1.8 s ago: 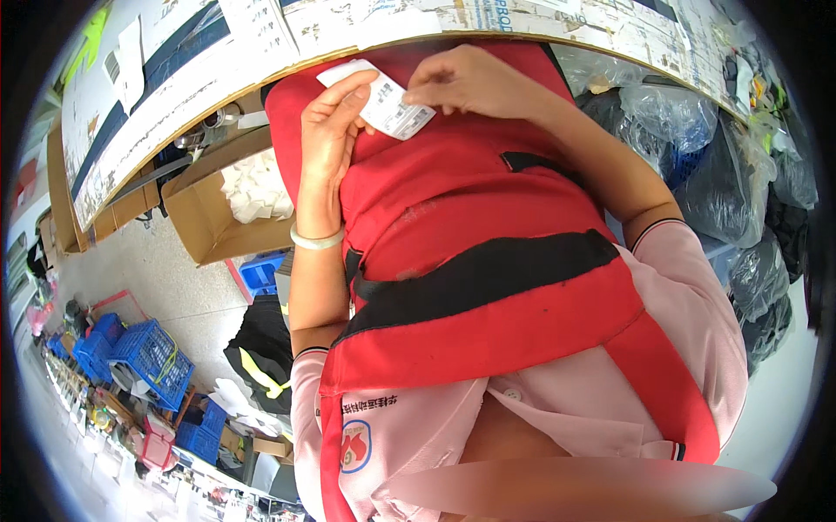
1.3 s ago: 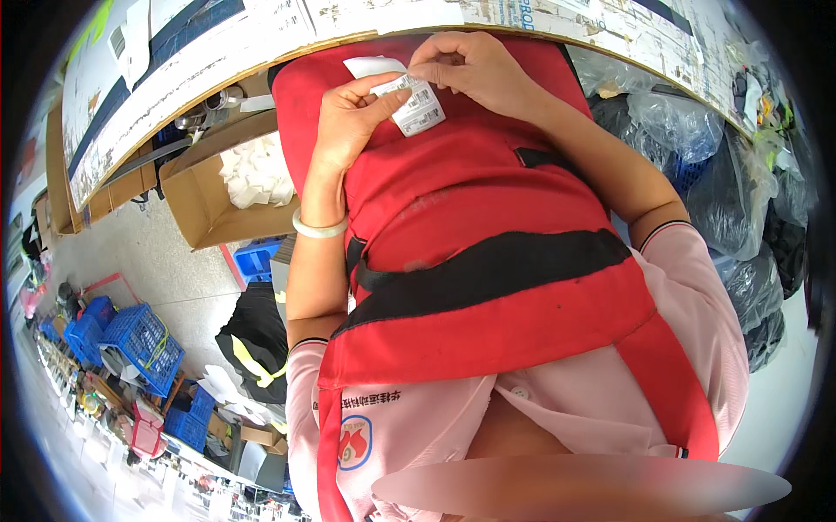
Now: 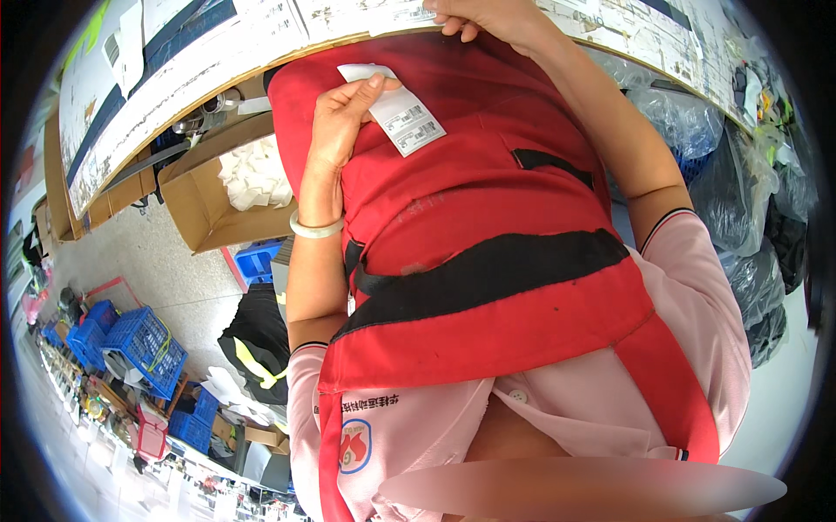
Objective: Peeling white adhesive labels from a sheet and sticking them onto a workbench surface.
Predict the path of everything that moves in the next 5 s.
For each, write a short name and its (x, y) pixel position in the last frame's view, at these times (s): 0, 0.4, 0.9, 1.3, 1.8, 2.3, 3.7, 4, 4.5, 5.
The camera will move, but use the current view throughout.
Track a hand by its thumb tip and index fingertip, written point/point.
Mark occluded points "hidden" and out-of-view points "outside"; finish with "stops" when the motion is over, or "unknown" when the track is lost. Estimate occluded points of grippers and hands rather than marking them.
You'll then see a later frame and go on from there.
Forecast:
white label backing sheet: (393, 108) (393, 109) (393, 109) (393, 109) (393, 106) (398, 107) (388, 98) (387, 91) (395, 93) (351, 114)
white barcode label: (402, 14) (401, 15) (401, 15) (404, 8) (420, 0) (435, 58) hidden hidden hidden hidden
white barcode label: (409, 121) (408, 122) (408, 122) (407, 122) (406, 118) (409, 123) (406, 118) (399, 94) (407, 97) (386, 94)
white barcode label: (418, 137) (417, 138) (417, 138) (416, 137) (415, 135) (417, 142) (414, 139) (414, 118) (422, 114) (372, 137)
left hand: (378, 78)/(396, 86) (377, 79)/(395, 86) (380, 80)/(397, 85) (378, 82)/(395, 87) (380, 80)/(396, 83) (379, 80)/(402, 85) (386, 106)/(392, 85) (388, 98)/(400, 82) (400, 103)/(405, 102) (306, 92)/(352, 93)
right hand: (434, 2)/(438, 11) (433, 3)/(437, 12) (434, 4)/(437, 14) outside/(437, 7) outside (463, 40)/(460, 45) (420, 136)/(424, 131) (414, 106)/(415, 107) (421, 77)/(421, 74) (392, 81)/(398, 75)

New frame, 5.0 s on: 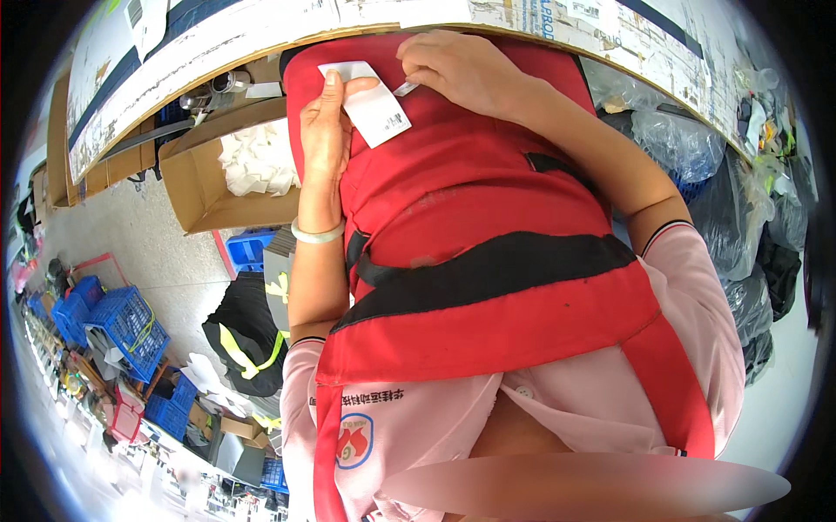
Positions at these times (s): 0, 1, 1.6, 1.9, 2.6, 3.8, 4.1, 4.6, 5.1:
white label backing sheet: (368, 103) (368, 98) (370, 99) (371, 100) (371, 100) (395, 88) (386, 75) (391, 76) (389, 92)
white barcode label: (406, 87) (430, 8) (422, 8) (422, 10) (421, 12) hidden hidden hidden hidden
white barcode label: (387, 128) (386, 122) (386, 123) (387, 124) (388, 123) (420, 106) (406, 89) (400, 92) (436, 15)
left hand: (326, 75)/(371, 83) (337, 74)/(369, 78) (346, 76)/(371, 79) (347, 76)/(372, 80) (348, 77)/(372, 79) (400, 99)/(400, 74) (410, 94)/(413, 78) (414, 94)/(410, 99) (363, 66)/(401, 92)
right hand: (414, 75)/(420, 70) outside/(458, 4) outside/(451, 4) outside/(450, 8) outside/(448, 8) (487, 35)/(486, 36) (426, 86)/(425, 91) (431, 84)/(428, 83) (470, 8)/(469, 14)

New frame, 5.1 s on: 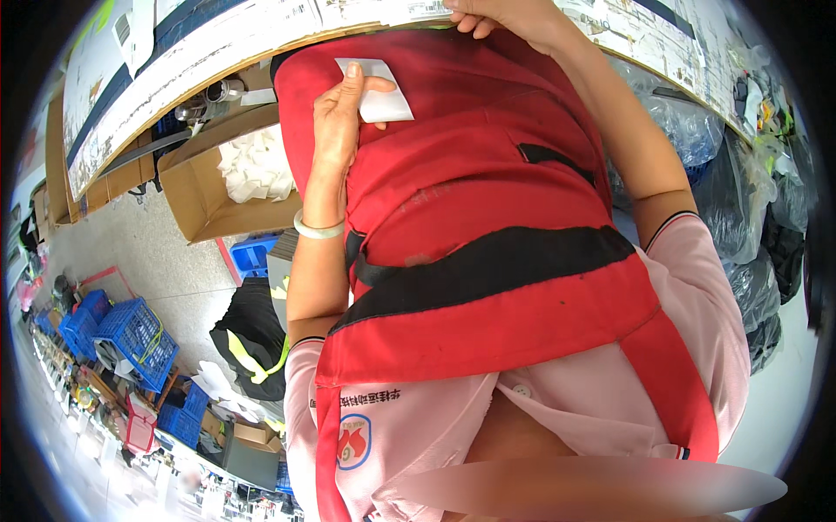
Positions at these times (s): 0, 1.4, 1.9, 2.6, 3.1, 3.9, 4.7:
white label backing sheet: (379, 90) (379, 91) (379, 90) (380, 88) (375, 88) (335, 107) hidden
white barcode label: (421, 10) (411, 11) (404, 7) (403, 68) (407, 68) hidden hidden
left hand: (351, 66)/(392, 90) (367, 69)/(392, 87) (366, 68)/(391, 85) (372, 81)/(385, 80) (382, 86)/(387, 82) (329, 106)/(331, 86) (255, 146)/(255, 138)
right hand: (455, 1)/(455, 8) outside/(441, 5) outside/(440, 6) (429, 49)/(429, 59) (445, 23)/(440, 20) outside (304, 19)/outside

